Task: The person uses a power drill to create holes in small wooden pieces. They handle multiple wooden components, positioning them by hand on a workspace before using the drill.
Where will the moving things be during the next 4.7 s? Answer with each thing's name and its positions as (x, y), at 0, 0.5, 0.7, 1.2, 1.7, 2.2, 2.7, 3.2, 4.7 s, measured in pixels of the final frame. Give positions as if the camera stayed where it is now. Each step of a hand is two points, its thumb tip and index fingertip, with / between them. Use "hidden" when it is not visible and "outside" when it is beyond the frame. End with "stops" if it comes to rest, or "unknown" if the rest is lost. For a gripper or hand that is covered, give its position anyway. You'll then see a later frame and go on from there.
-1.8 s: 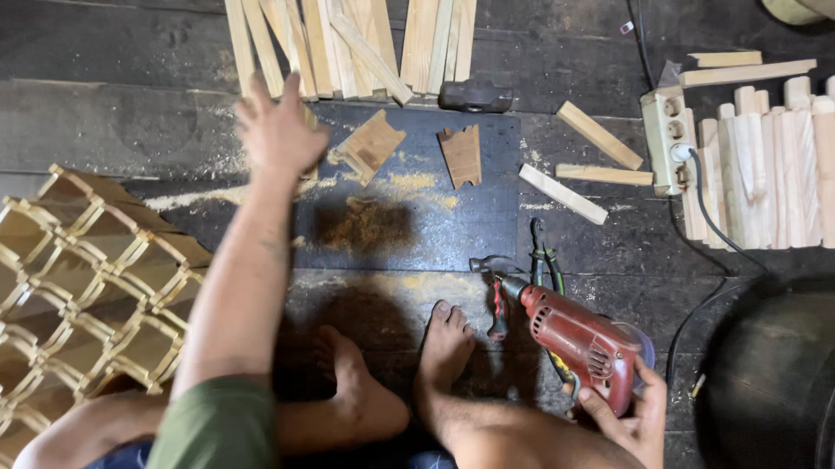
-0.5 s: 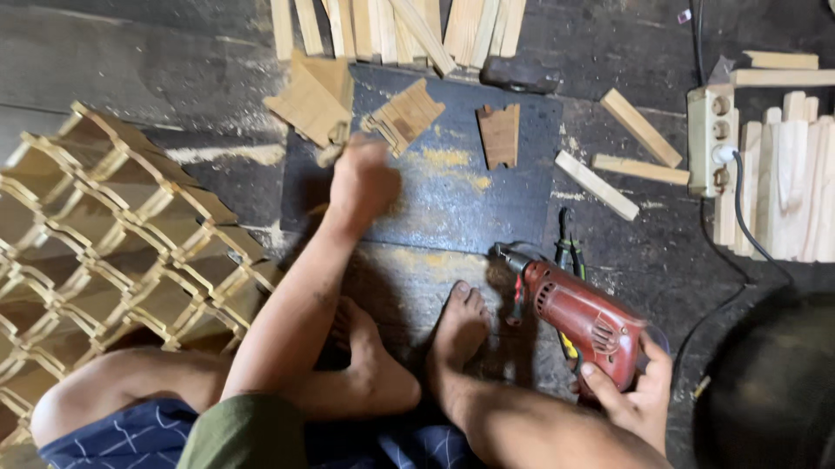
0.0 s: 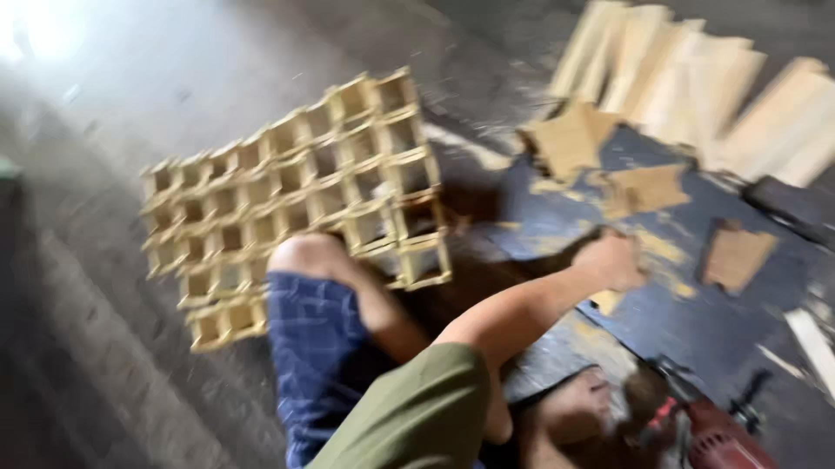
red power drill: (745, 455) (751, 443) (722, 454) (709, 380) (684, 351) (680, 349) (676, 351) (672, 345) (633, 328)
notched grooved wooden piece: (611, 289) (612, 289) (592, 282) (612, 281) (618, 282) (615, 282) (617, 284) (614, 285) (622, 284)
left hand: (646, 278)/(628, 257) (622, 291)/(628, 265) (572, 290)/(612, 264) (610, 293)/(617, 257) (619, 270)/(613, 259) (620, 271)/(616, 259) (619, 273)/(616, 261) (620, 273)/(612, 261) (624, 279)/(619, 257)

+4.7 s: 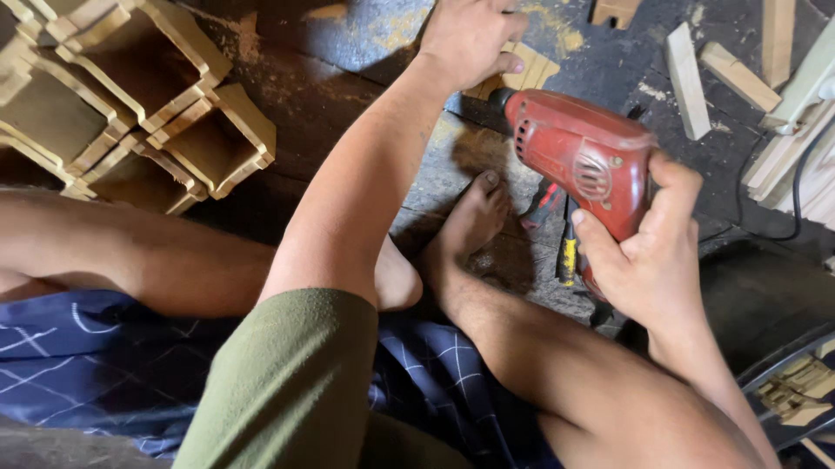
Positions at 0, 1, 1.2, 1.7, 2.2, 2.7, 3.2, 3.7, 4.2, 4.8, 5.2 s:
red power drill: (581, 154) (649, 202) (634, 190) (627, 186) (628, 180) (628, 179) (627, 177) (617, 176) (636, 193) (617, 178) (604, 176)
left hand: (521, 62)/(512, 28) (533, 63)/(524, 42) (533, 62)/(524, 53) (534, 62)/(522, 54) (535, 62)/(524, 52) (535, 62)/(523, 53) (534, 62)/(523, 52) (533, 62)/(525, 51) (515, 80)/(524, 37) (480, 106)/(499, 52) (484, 111)/(490, 61)
right hand: (587, 220)/(652, 165) (637, 264)/(709, 223) (627, 255)/(696, 211) (623, 247)/(688, 205) (622, 242)/(688, 202) (623, 242)/(687, 200) (621, 239)/(683, 200) (614, 234)/(681, 187) (628, 256)/(696, 210) (613, 240)/(681, 192) (610, 234)/(676, 181)

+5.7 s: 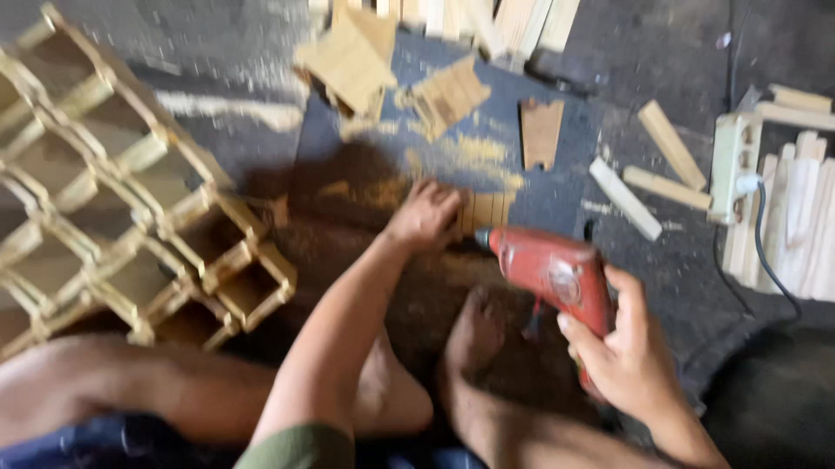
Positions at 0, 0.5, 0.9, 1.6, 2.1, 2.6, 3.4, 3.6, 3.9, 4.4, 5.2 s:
red power drill: (553, 271) (551, 280) (553, 282) (549, 279) (541, 274) (607, 307) (640, 361) (635, 356) (623, 356) (609, 355) (610, 365)
notched grooved wooden piece: (483, 211) (481, 219) (483, 219) (484, 218) (485, 216) (483, 219) (403, 174) (387, 168) (384, 153) (451, 96) (446, 103)
left hand: (458, 237)/(465, 202) (456, 237)/(465, 203) (459, 250)/(455, 217) (459, 244)/(464, 212) (457, 243)/(463, 213) (460, 246)/(469, 211) (436, 213)/(394, 144) (407, 179)/(371, 150) (378, 170)/(325, 98) (457, 121)/(443, 115) (473, 127)/(488, 44)
right hand: (568, 329)/(600, 280) (566, 331)/(599, 282) (567, 334)/(600, 283) (563, 330)/(594, 278) (558, 324)/(587, 273) (618, 370)/(664, 320) (638, 415)/(698, 386) (631, 409)/(689, 378) (621, 407)/(676, 375) (608, 405)/(664, 380) (608, 413)/(661, 389)

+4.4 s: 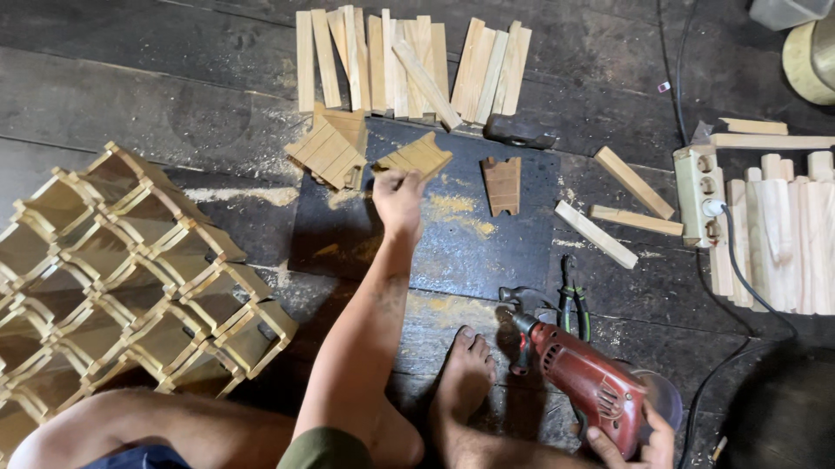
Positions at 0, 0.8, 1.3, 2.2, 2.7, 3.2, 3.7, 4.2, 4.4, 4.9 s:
red power drill: (590, 380) (588, 389) (579, 385) (569, 365) (548, 301) (536, 295) (533, 294) (526, 289) (535, 289) (506, 286)
notched grooved wooden piece: (325, 152) (325, 152) (337, 159) (447, 258) (465, 257) stops
left hand: (418, 179)/(406, 176) (431, 183)/(434, 118) (368, 189)/(326, 121) (442, 270)/(450, 231) (462, 251)/(459, 239) (461, 249)/(459, 236) (461, 249)/(458, 236) (462, 249)/(458, 236) (460, 252)/(458, 231) (444, 276)/(451, 244)
right hand: (592, 431)/(645, 402) (588, 438)/(639, 411) (581, 436)/(629, 401) (574, 416)/(616, 374) (561, 350)/(592, 303) (550, 341)/(577, 291) (549, 335)/(572, 284) (543, 328)/(564, 279) (549, 335)/(574, 282) (520, 329)/(543, 277)

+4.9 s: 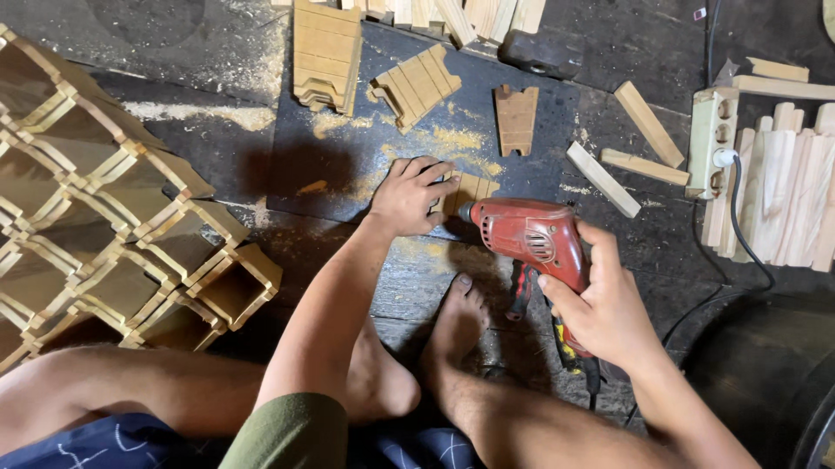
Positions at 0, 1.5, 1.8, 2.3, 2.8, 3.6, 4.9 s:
red power drill: (531, 237) (578, 254) (592, 273) (568, 262) (549, 255) (539, 251) (525, 243)
left hand: (444, 218)/(455, 184) (460, 220)/(433, 166) (459, 215)/(475, 173) (467, 193)/(462, 180) (468, 192)/(463, 179) (469, 192)/(461, 180) (438, 219)/(451, 193)
right hand: (544, 284)/(574, 229) (587, 310)/(626, 255) (600, 322)/(642, 275) (579, 315)/(614, 267) (562, 301)/(592, 251) (553, 298)/(579, 253) (539, 292)/(568, 243)

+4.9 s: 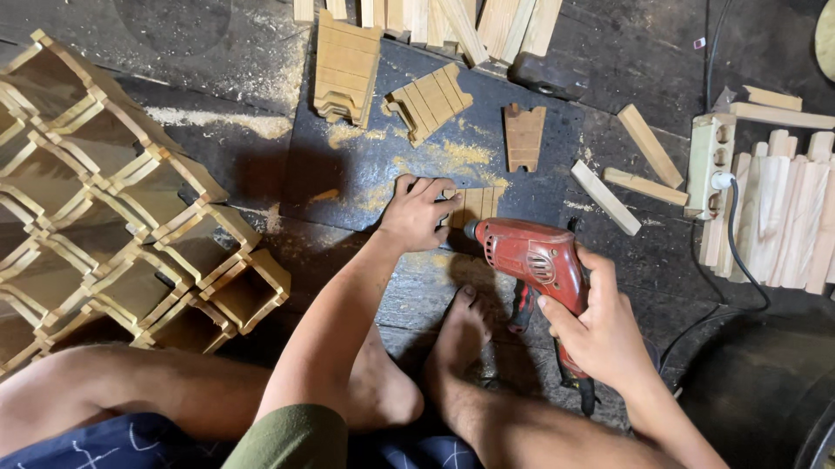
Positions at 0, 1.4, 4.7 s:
red power drill: (532, 258) (588, 298) (601, 349)
notched grooved wooden piece: (475, 206) (473, 211) (448, 94)
notched grooved wooden piece: (346, 65) (346, 65) (365, 77)
left hand: (445, 232)/(458, 207) (452, 234)/(461, 201) (413, 104)/(372, 11)
right hand: (546, 306)/(575, 260) (596, 353)/(641, 302) (613, 386)/(623, 366)

